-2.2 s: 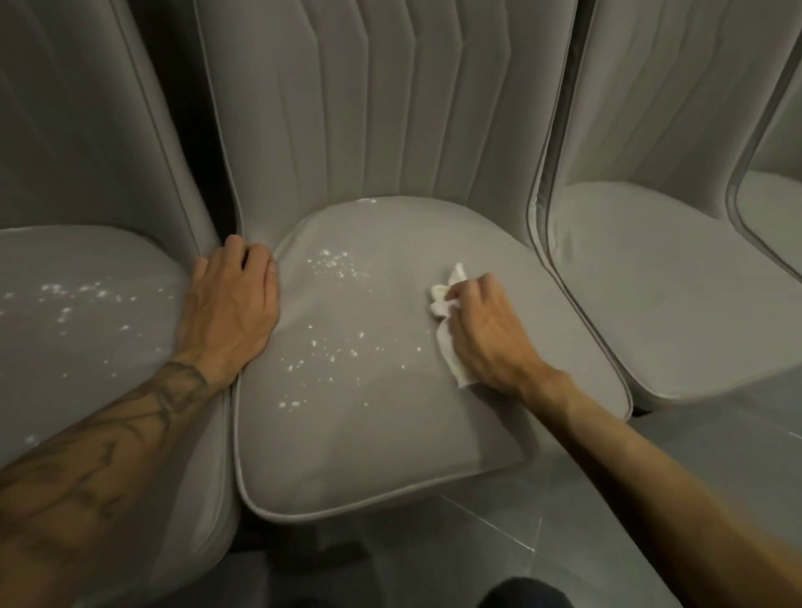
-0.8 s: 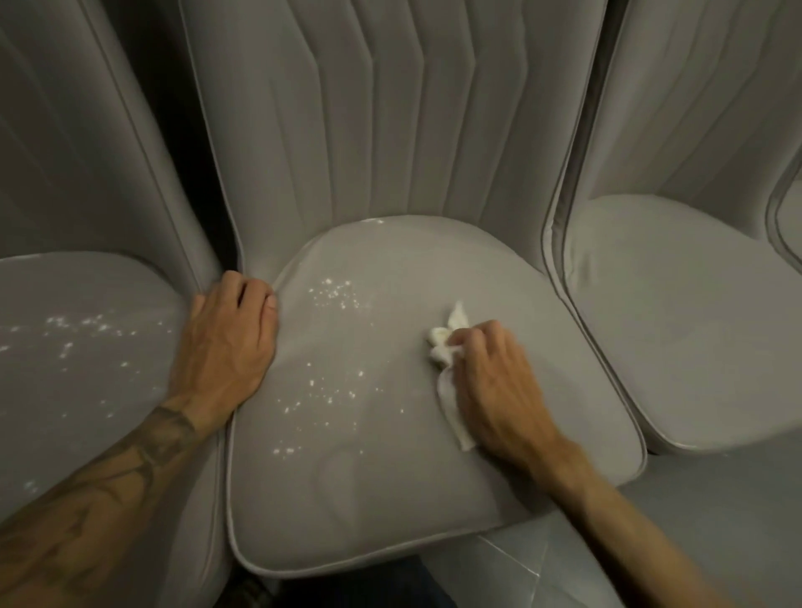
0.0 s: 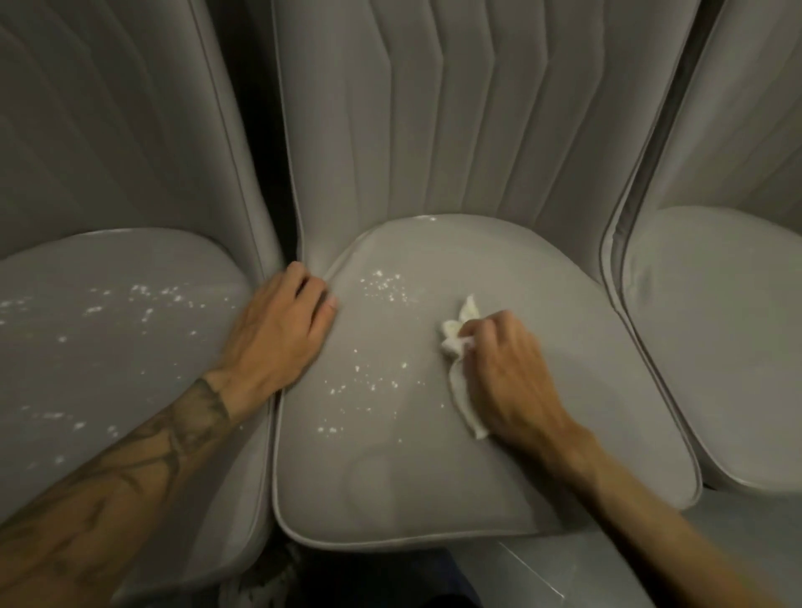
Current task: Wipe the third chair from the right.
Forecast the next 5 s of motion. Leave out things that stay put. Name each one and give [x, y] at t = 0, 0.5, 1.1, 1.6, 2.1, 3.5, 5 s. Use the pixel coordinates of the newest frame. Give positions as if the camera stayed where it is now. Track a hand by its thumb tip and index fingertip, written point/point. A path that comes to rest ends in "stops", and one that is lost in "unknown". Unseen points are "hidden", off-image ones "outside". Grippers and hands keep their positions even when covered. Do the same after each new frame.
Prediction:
white cleaning wipe: [461, 361] [468, 299] [375, 306] [380, 275] [409, 250] [308, 439] [313, 487]
left hand: [325, 295]/[315, 302] [306, 315]/[302, 310] [303, 314]/[300, 311] [302, 314]/[302, 310] [301, 310]/[302, 307] [236, 418]/[242, 400] [238, 428]/[240, 411]
right hand: [466, 347]/[469, 341] [473, 280]/[483, 272] [377, 292]/[386, 288] [381, 254]/[389, 246] [411, 230]/[425, 219] [304, 421]/[311, 406] [320, 476]/[325, 436]

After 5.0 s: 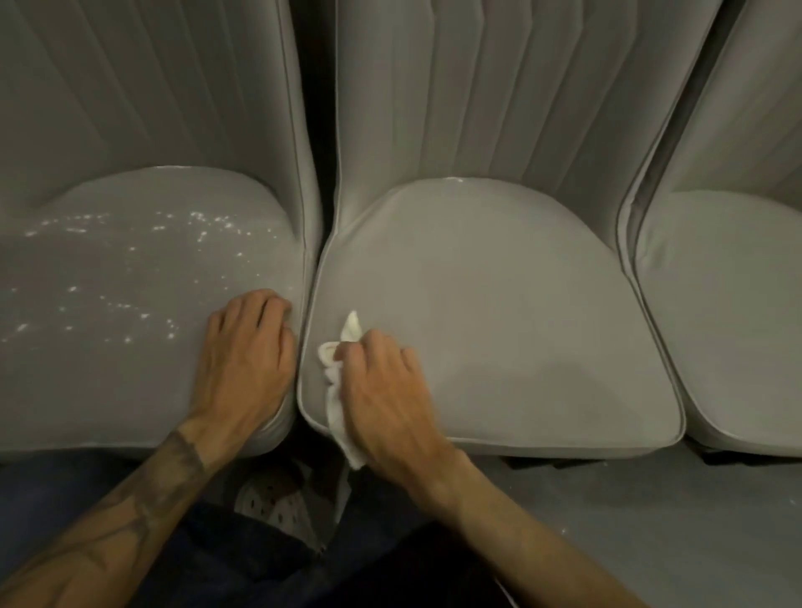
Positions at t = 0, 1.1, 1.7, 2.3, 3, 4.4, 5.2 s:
white cleaning wipe: [338, 382] [432, 200] [455, 200] [397, 210] [392, 212] [416, 206] outside
left hand: [280, 330]/[281, 320] [348, 250]/[343, 236] [349, 251]/[343, 236] [347, 250]/[340, 235] [349, 252]/[342, 237] [353, 180]/[346, 157] outside
right hand: [346, 371]/[352, 346] [439, 192]/[444, 188] [459, 181]/[467, 179] [405, 192]/[408, 193] [402, 199]/[400, 198] [418, 181]/[421, 177] outside

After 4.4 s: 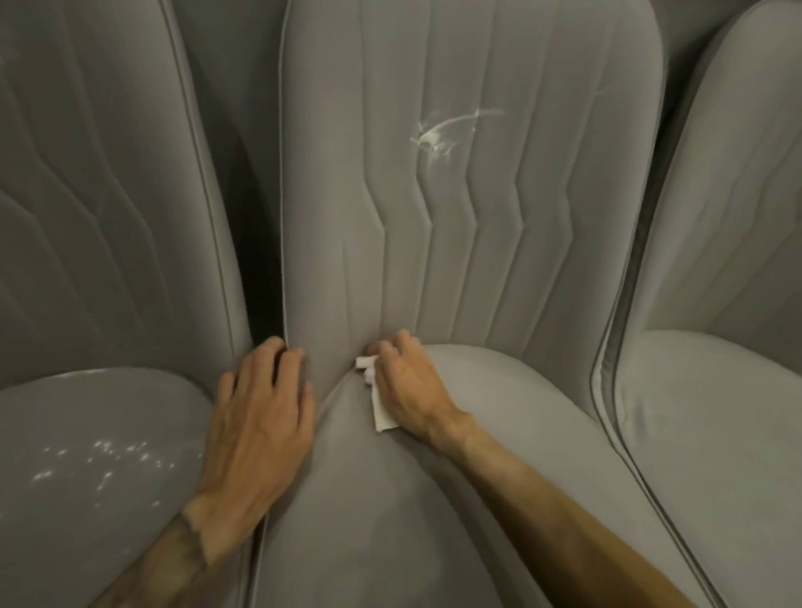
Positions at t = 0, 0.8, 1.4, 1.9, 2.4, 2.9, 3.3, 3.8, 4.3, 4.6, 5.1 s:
white cleaning wipe: [376, 390] [558, 110] [551, 111] [455, 171] [443, 154] [487, 59] [493, 76] [452, 176] [409, 209] [424, 94] [353, 176]
left hand: [302, 386]/[293, 357] [340, 187]/[334, 122] [340, 190]/[335, 123] [339, 190]/[334, 126] [340, 190]/[335, 126] [339, 192]/[336, 128] [338, 193]/[334, 128] [338, 189]/[334, 126] [339, 189]/[335, 126] [335, 187]/[329, 125] [324, 183]/[307, 122]
right hand: [376, 364]/[378, 355] [558, 116]/[568, 83] [559, 106]/[574, 83] [465, 169]/[474, 135] [445, 157]/[447, 121] [499, 43]/[509, 16] [507, 67]/[517, 38] [457, 178]/[463, 146] [421, 208]/[423, 180] [432, 101]/[448, 67] [362, 172]/[364, 141]

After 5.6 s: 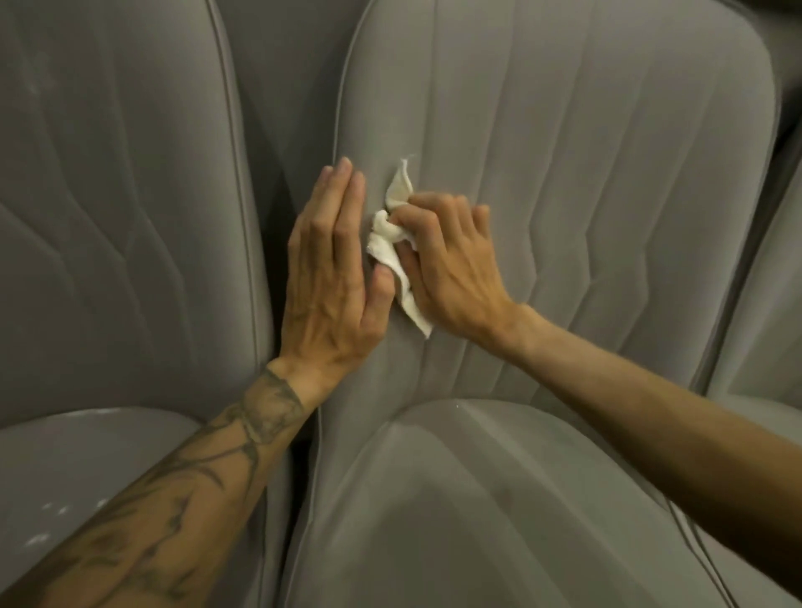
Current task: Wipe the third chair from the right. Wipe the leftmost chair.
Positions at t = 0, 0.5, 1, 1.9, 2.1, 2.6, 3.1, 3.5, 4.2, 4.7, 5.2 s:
white cleaning wipe: [391, 247] [406, 408] [414, 285] [405, 442] [370, 492] outside outside outside outside [179, 578] outside
left hand: [378, 249]/[346, 175] [350, 291]/[335, 224] [350, 363]/[337, 297] [348, 449]/[343, 375] [325, 506]/[330, 437] outside outside outside outside outside outside
right hand: [395, 237]/[393, 210] [413, 389]/[402, 368] [420, 278]/[421, 252] [414, 418]/[417, 398] [375, 464]/[380, 450] outside/[210, 587] outside outside outside/[142, 602] [193, 544]/[219, 537] outside

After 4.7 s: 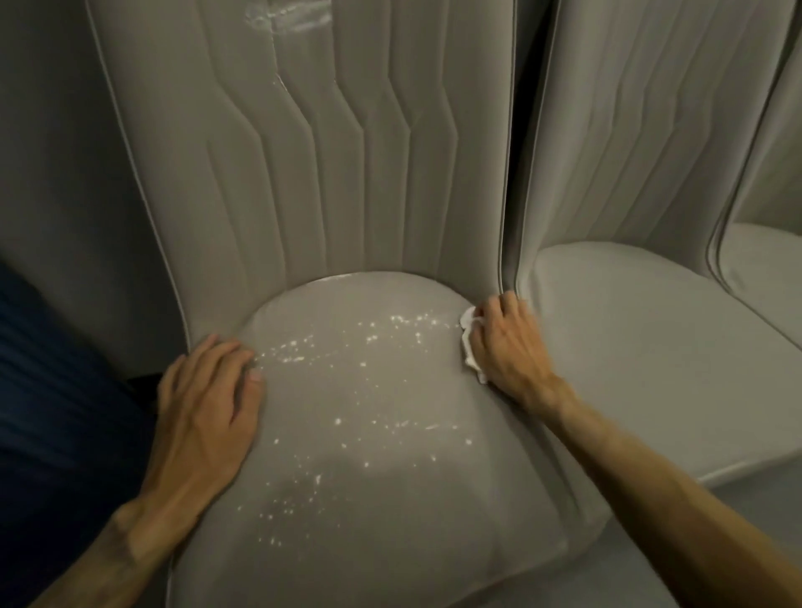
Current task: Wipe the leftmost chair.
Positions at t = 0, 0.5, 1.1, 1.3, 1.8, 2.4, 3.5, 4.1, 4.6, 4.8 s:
white cleaning wipe: [472, 342] [471, 415] [524, 439] [468, 503] [509, 435] [461, 417] [447, 333] [348, 334] [339, 321] [349, 306]
left hand: [250, 374]/[253, 362] [256, 382]/[253, 373] [258, 387]/[251, 377] [255, 390]/[251, 382] [256, 390]/[251, 381] [258, 387]/[252, 381] [248, 383]/[243, 369] [245, 384]/[243, 370] stops
right hand: [484, 316]/[488, 317] [474, 396]/[475, 392] [532, 427]/[534, 416] [469, 483]/[470, 470] [513, 420]/[515, 408] [480, 404]/[483, 393] [463, 317]/[469, 311] [361, 315]/[365, 309] [347, 299]/[351, 297] [363, 286]/[367, 282]

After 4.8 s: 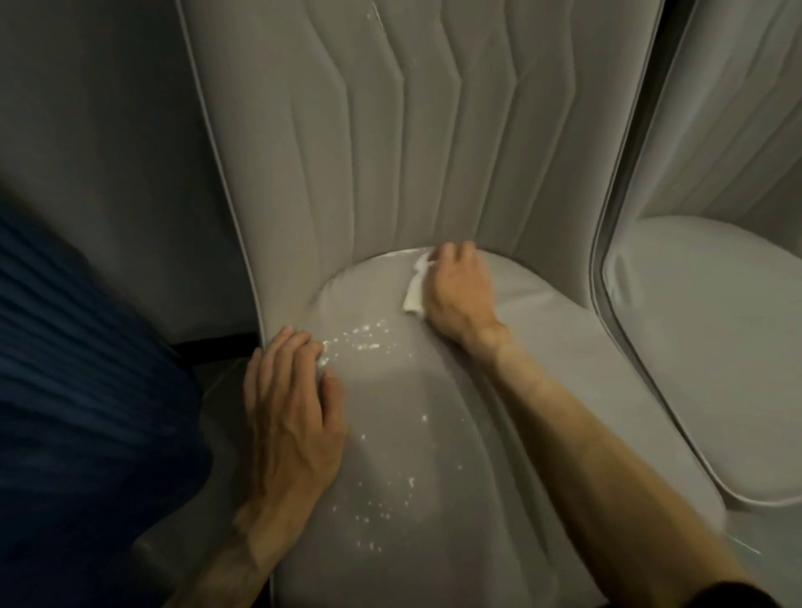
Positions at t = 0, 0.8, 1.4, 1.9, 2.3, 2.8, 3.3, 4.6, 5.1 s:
white cleaning wipe: [419, 286] [428, 319] [429, 437] [482, 449] [445, 527] [366, 489] [331, 504] [292, 418] [283, 536]
left hand: [321, 377]/[317, 355] [298, 386]/[295, 355] [299, 388]/[298, 364] [273, 430]/[281, 397] [263, 443]/[268, 407] [269, 444]/[267, 407] [263, 448]/[264, 410] [252, 451]/[269, 403] [262, 458]/[265, 410]
right hand: [437, 265]/[438, 259] [438, 294]/[441, 287] [433, 416]/[429, 405] [496, 432]/[491, 418] [455, 512]/[454, 494] [371, 466]/[375, 449] [326, 487]/[336, 462] [280, 395]/[288, 380] [265, 528]/[275, 489]

